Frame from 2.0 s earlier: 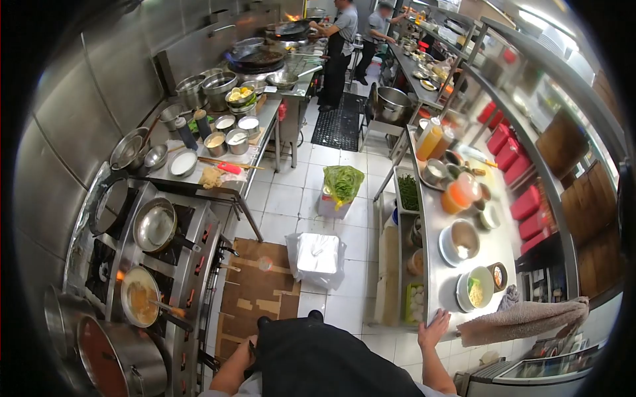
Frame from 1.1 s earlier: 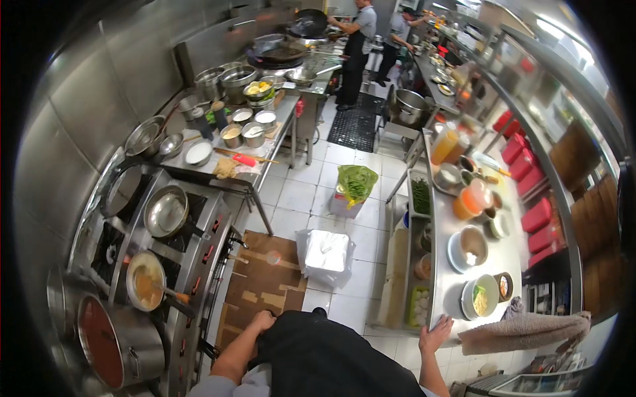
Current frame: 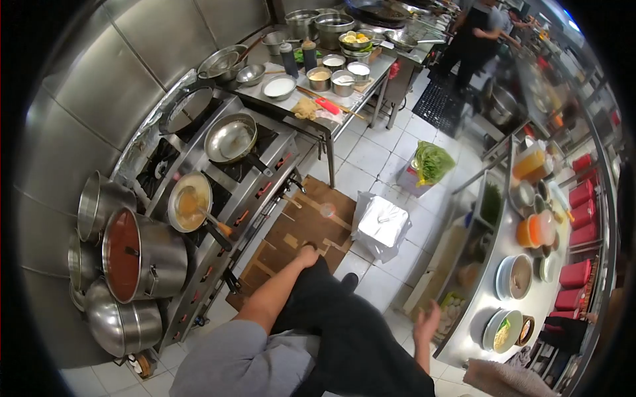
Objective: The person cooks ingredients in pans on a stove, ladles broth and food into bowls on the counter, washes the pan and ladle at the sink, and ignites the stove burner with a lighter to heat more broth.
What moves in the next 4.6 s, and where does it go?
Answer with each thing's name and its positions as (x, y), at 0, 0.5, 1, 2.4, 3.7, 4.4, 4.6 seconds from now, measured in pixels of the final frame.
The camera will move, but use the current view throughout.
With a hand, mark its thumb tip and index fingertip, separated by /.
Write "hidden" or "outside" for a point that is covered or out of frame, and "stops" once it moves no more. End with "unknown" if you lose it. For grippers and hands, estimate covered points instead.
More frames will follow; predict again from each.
red long-neck lighter: (325, 104) (325, 104) (322, 104) (216, 111) (327, 109) stops
red stove knob: (280, 163) (280, 163) (293, 153) hidden (291, 152) stops
left hand: (320, 253)/(313, 251) (301, 175)/(306, 174) (292, 161)/(292, 157) (327, 208)/(329, 211) (289, 159)/(288, 158) stops
right hand: (421, 312)/(432, 301) (349, 166)/(348, 158) (327, 114)/(323, 102) (218, 110)/(220, 107) (327, 117)/(331, 106) stops

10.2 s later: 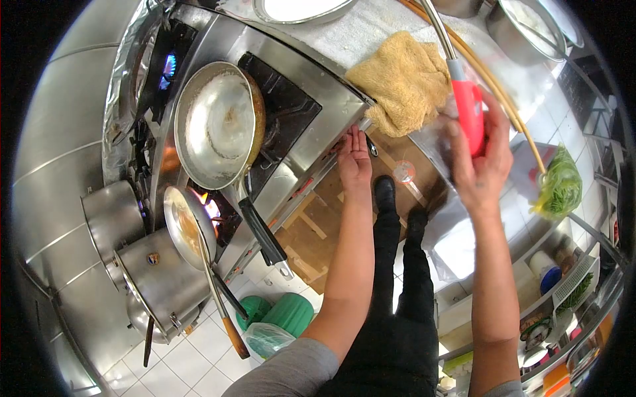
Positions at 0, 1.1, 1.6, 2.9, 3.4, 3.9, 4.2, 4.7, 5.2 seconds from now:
red long-neck lighter: (464, 95) (464, 96) (464, 96) (463, 97) (452, 98) (450, 84) (453, 91) (458, 104) (458, 104)
left hand: (345, 135)/(346, 129) (344, 136)/(345, 132) (342, 136)/(344, 133) (404, 214)/(410, 216) (228, 358)/(212, 349) (237, 319)/(236, 307) (233, 325)/(237, 312) (219, 344)/(223, 333) (240, 324)/(247, 317)
right hand: (455, 125)/(481, 92) (455, 125)/(482, 92) (454, 124)/(483, 93) (454, 121)/(479, 90) (455, 121)/(474, 78) (466, 113)/(481, 76) (373, 144)/(370, 111) (220, 293)/(225, 291) (213, 309)/(220, 310)

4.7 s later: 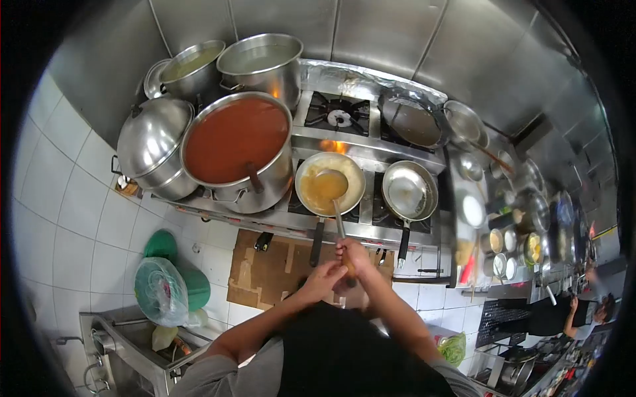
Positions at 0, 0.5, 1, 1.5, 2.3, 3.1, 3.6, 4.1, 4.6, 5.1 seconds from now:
steel ladle with wooden handle: (340, 223) (347, 223) (342, 231) (343, 235) (341, 240) (343, 240) outside outside outside outside
left hand: (340, 264)/(343, 261) (297, 265)/(295, 266) (298, 269)/(296, 268) (274, 291)/(267, 296) (314, 202)/(312, 199) (299, 257)/(298, 255) (312, 296)/(309, 293) (318, 320)/(314, 314) (314, 301)/(311, 299) (322, 328)/(317, 325)
right hand: (338, 239)/(334, 240) (352, 244)/(353, 249) (352, 261)/(351, 262) (351, 271)/(353, 273) (347, 280)/(350, 274) (338, 271)/(335, 273) outside outside outside outside

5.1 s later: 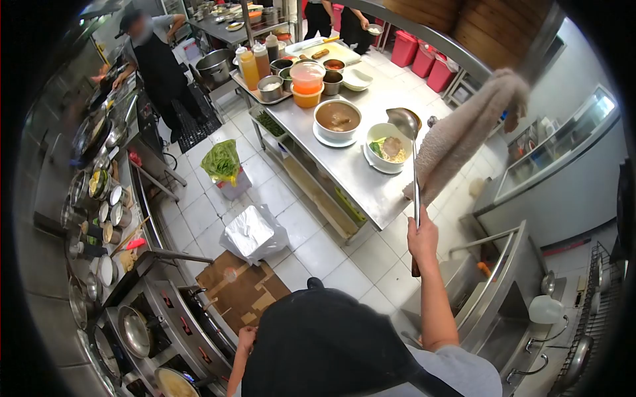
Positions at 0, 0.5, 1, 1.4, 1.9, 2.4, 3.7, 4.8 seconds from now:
steel ladle with wooden handle: (415, 181) (346, 195) (171, 310) (108, 300) (99, 273) (98, 269) hidden hidden
empty steel frying pan with black handle: (134, 332) (134, 332) (134, 332) (134, 332) (134, 332) (134, 332) (225, 322) hidden
left hand: (257, 327)/(257, 332) (260, 335)/(261, 339) (277, 364)/(279, 364) (297, 368)/(296, 369) (245, 373)/(254, 371) (214, 357)/(220, 358) (275, 348)/(263, 359) (282, 351)/(268, 360)
right hand: (413, 220)/(420, 206) (379, 236)/(365, 229) (217, 298)/(214, 305) (136, 293)/(127, 286) (116, 265)/(108, 260) (148, 317)/(150, 313) (250, 312)/(253, 308) (265, 318)/(266, 313)

